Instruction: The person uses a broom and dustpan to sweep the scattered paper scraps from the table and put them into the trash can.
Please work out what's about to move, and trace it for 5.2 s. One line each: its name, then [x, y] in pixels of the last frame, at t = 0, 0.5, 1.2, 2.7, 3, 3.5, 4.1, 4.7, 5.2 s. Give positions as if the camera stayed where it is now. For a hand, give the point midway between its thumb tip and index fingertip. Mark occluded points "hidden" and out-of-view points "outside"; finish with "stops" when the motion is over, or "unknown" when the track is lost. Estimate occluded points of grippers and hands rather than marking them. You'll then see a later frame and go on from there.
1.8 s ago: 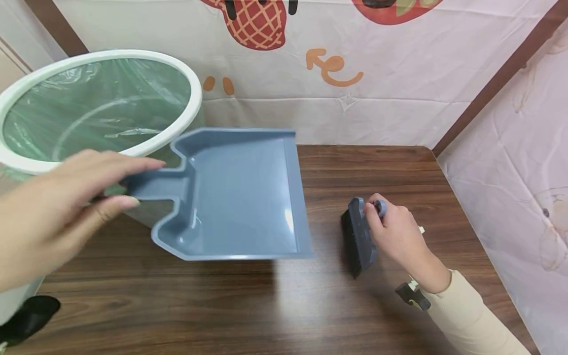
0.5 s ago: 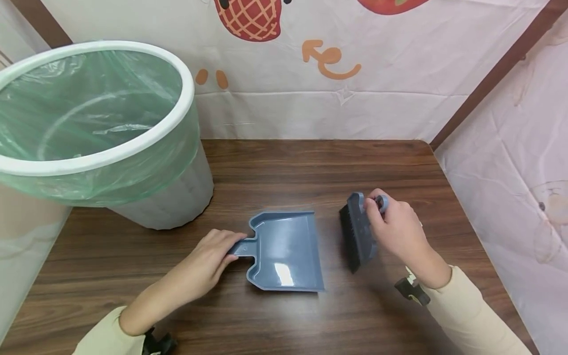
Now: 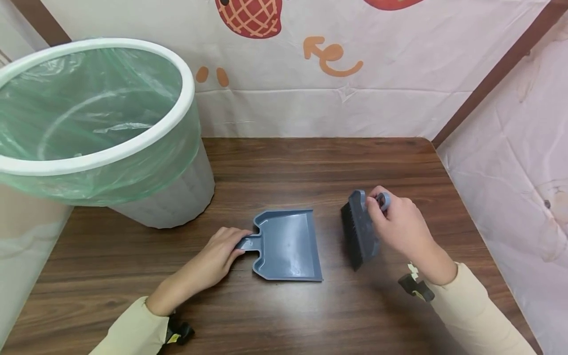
blue-gray hand broom: [361, 227] [364, 225] [408, 203] [406, 188] [392, 184] [371, 200] [369, 175] [355, 197] [359, 205]
pile of pale green paper scraps: hidden hidden hidden [405, 226] [403, 225] [376, 231] [367, 226] stops
right hand: [356, 203] [360, 202] [409, 179] [394, 186] [381, 186] [361, 189] [364, 177] [359, 204] [369, 206]

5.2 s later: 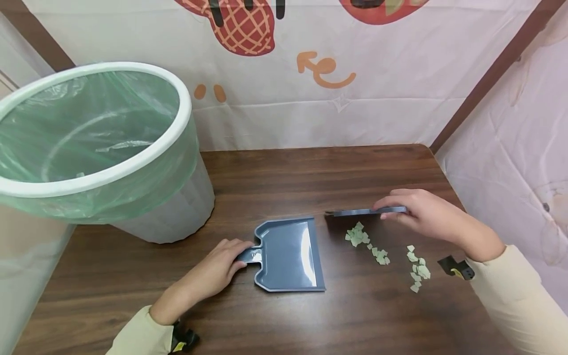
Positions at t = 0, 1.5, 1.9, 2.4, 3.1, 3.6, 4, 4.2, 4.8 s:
blue-gray hand broom: [358, 214] [360, 235] [357, 203] [355, 208] [379, 207] [383, 219] [371, 227] [365, 229] [350, 211]
pile of pale green paper scraps: [364, 241] [364, 241] [364, 241] [364, 241] [364, 241] [364, 241] [357, 239] [349, 239] [337, 241]
right hand: [368, 215] [354, 220] [359, 198] [356, 210] [374, 196] [372, 209] [358, 212] [355, 213] [344, 217]

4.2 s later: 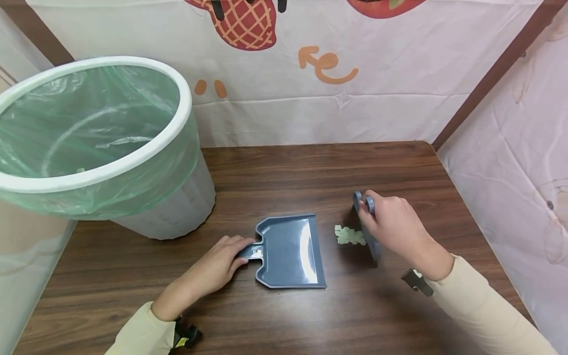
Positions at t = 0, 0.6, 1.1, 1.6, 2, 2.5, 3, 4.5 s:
blue-gray hand broom: [367, 226] [351, 208] [353, 233] [361, 232] [329, 237] [314, 243] [315, 243] [373, 233]
pile of pale green paper scraps: [350, 236] [337, 238] [340, 245] [339, 246] [325, 246] [308, 246] [294, 253] [286, 260]
right hand: [357, 210] [345, 214] [358, 235] [345, 224] [311, 234] [298, 229] [306, 226] [368, 209]

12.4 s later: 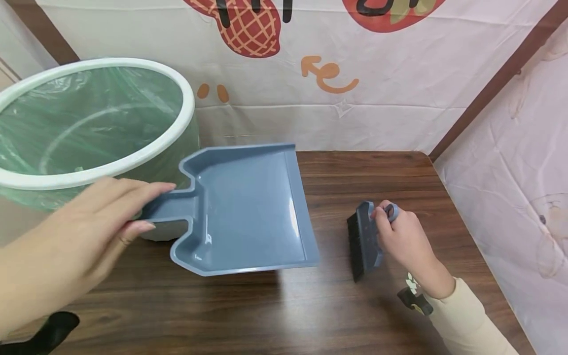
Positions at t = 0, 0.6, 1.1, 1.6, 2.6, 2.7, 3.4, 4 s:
blue-gray plastic dustpan: [244, 208] [270, 245] [277, 257] [283, 262] stops
blue-gray hand broom: [365, 239] [364, 238] [365, 238] [365, 238] [386, 215] [393, 214] [427, 227] [422, 285]
left hand: [151, 207] [208, 239] [225, 253] [234, 257] stops
right hand: [363, 214] [363, 213] [364, 214] [363, 213] [390, 211] [395, 211] [416, 227] [392, 255]

